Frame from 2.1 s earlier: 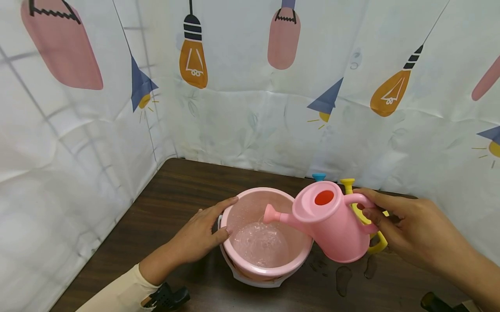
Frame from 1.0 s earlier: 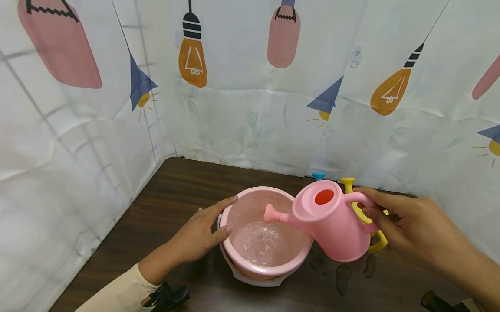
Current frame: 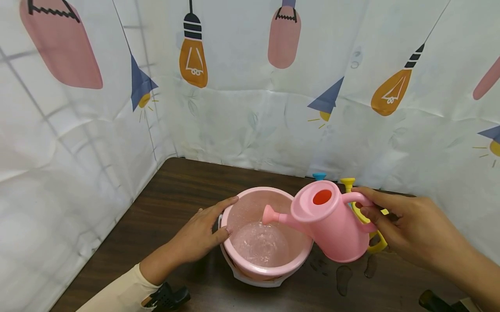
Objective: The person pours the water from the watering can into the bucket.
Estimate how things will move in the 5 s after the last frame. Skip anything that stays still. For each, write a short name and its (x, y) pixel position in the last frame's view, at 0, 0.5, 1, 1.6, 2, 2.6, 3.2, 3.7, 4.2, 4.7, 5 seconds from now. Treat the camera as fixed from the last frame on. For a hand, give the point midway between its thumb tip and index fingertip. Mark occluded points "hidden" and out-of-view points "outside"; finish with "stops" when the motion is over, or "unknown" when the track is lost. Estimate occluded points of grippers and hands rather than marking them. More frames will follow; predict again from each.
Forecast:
pink watering can: (329, 221) (329, 222) (329, 221) (329, 221) (329, 221) (329, 222) (330, 222) (330, 218) (327, 214) (324, 213) (323, 212)
right hand: (351, 204) (351, 204) (350, 204) (350, 204) (351, 204) (350, 204) (351, 203) (353, 201) (350, 198) (345, 196) (343, 195)

